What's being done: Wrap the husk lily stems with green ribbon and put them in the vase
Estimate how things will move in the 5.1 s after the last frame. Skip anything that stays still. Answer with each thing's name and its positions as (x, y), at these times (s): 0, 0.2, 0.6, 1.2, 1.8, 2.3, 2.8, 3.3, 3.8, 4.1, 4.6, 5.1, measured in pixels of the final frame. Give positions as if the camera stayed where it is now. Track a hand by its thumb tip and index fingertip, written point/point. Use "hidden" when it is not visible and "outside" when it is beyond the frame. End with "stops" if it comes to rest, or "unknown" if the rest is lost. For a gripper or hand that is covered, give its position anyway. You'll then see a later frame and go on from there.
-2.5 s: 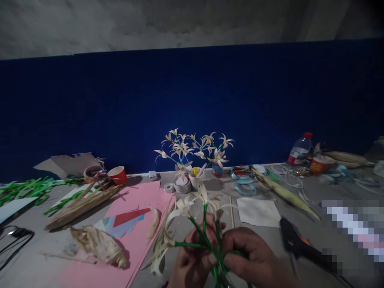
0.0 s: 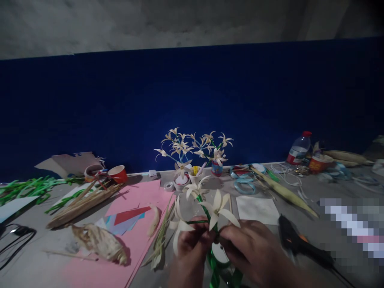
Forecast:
husk lily bunch with green stems: (206, 214) (205, 216) (203, 222) (205, 216) (202, 214) (199, 202) (198, 189) (200, 194) (204, 204) (204, 206) (203, 207) (208, 204)
green ribbon: (216, 268) (216, 267) (215, 268) (212, 266) (214, 270) (213, 267) (213, 261) (213, 261) (213, 264) (210, 259) (211, 257) (233, 245)
left hand: (207, 228)/(206, 227) (210, 227)/(209, 226) (212, 234)/(210, 227) (211, 231)/(207, 225) (212, 233)/(210, 233) (207, 217)/(208, 224) (206, 202)/(208, 213) (207, 204)/(209, 209) (210, 214)/(214, 221) (211, 215)/(214, 227) (210, 224)/(212, 217) (218, 220)/(216, 211)
right hand: (228, 237)/(221, 245) (226, 233)/(221, 245) (220, 240)/(222, 252) (224, 236)/(221, 247) (227, 236)/(216, 236) (216, 222)/(213, 228) (214, 209)/(211, 214) (215, 211)/(213, 218) (217, 220)/(220, 229) (218, 221)/(221, 228) (224, 228)/(222, 231) (217, 227)/(225, 227)

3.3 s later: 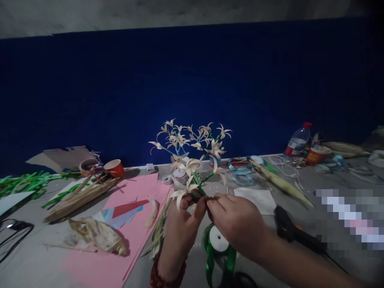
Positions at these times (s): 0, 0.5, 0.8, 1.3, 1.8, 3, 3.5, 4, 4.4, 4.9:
husk lily bunch with green stems: (197, 187) (201, 197) (201, 199) (200, 201) (205, 197) (191, 211) (188, 217) (191, 219) (191, 213) (192, 201)
green ribbon: (210, 252) (210, 256) (207, 251) (207, 250) (230, 237) (220, 250) (226, 228) (221, 242) (208, 249) (206, 245)
left hand: (204, 196)/(206, 201) (208, 207)/(212, 214) (208, 208)/(211, 220) (207, 217)/(209, 210) (215, 213)/(213, 204) (205, 219)/(200, 213) (206, 220)/(203, 218) (210, 226)/(210, 226) (207, 225)/(207, 222) (205, 215)/(202, 218)
right hand: (213, 203)/(211, 211) (214, 213)/(218, 222) (216, 214)/(218, 220) (221, 221)/(219, 223) (214, 220)/(222, 219) (223, 220)/(213, 223) (217, 228)/(223, 230) (217, 237)/(222, 233) (213, 232)/(221, 235) (216, 222)/(213, 231)

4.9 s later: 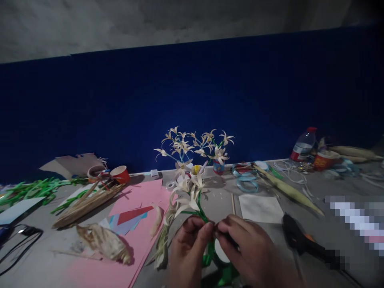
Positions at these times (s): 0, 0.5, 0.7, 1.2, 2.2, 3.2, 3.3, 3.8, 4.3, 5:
husk lily bunch with green stems: (197, 208) (202, 213) (202, 212) (201, 218) (206, 220) (199, 220) (201, 220) (205, 221) (200, 223) (196, 209)
green ribbon: (211, 254) (234, 240) (233, 246) (238, 251) (240, 248) (236, 250) (235, 246) (240, 249) (244, 253) (224, 272)
left hand: (210, 222)/(206, 226) (215, 231)/(215, 234) (215, 234)/(212, 243) (214, 238)/(214, 230) (214, 240)/(213, 226) unknown
right hand: (221, 230)/(218, 239) (224, 239)/(228, 243) (226, 242)/(232, 250) (221, 245)/(229, 248) (225, 246)/(227, 250) (224, 241)/(226, 247) (222, 244)/(227, 247) (236, 252)/(235, 253) (224, 257)/(232, 265) (222, 228)/(220, 239)

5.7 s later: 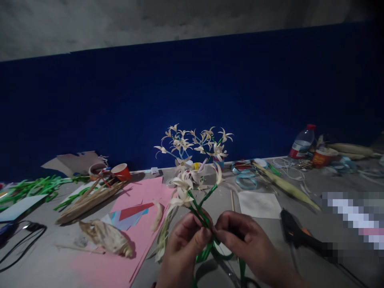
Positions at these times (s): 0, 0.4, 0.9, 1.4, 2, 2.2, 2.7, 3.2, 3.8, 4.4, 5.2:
green ribbon: (239, 258) (232, 252) (227, 261) (230, 237) (223, 261) (222, 262) (221, 257) (234, 238) (234, 256) (228, 257) (237, 257)
left hand: (209, 229)/(211, 228) (210, 222)/(213, 221) (209, 222)/(214, 224) (209, 222)/(212, 226) (210, 219)/(208, 221) (211, 218)/(206, 222) (209, 220)/(206, 227) (211, 222)/(209, 224) (211, 229)/(213, 225) (211, 227)/(208, 228) (214, 232)/(217, 238)
right hand: (215, 231)/(223, 241) (216, 226)/(220, 236) (216, 224)/(221, 237) (219, 229)/(222, 232) (219, 229)/(218, 236) (224, 233)/(219, 241) (222, 234)/(213, 239) (220, 227)/(222, 232) (218, 235)/(229, 234) (220, 237)/(228, 242) (217, 236)/(219, 225)

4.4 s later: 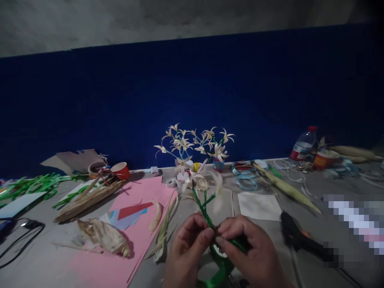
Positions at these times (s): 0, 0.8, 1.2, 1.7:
husk lily bunch with green stems: (203, 209) (201, 214) (193, 204) (192, 206)
green ribbon: (228, 260) (237, 260) (215, 246) (213, 249)
left hand: (211, 228)/(208, 230) (213, 234)/(216, 240) (206, 218)/(201, 219) (205, 215)/(201, 214)
right hand: (220, 239)/(228, 245) (216, 238)/(219, 227) (226, 235)/(223, 220) (221, 261)/(206, 245)

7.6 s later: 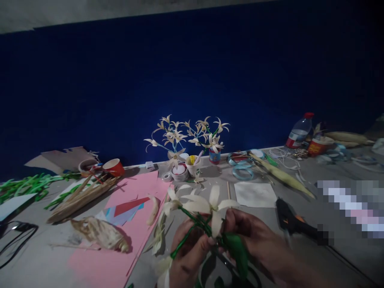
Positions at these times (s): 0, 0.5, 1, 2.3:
husk lily bunch with green stems: (198, 221) (192, 222) (194, 216) (193, 207)
green ribbon: (237, 250) (237, 256) (234, 246) (231, 245)
right hand: (222, 241)/(232, 238) (217, 237)/(215, 232) (225, 232)/(234, 230) (222, 232)/(233, 231)

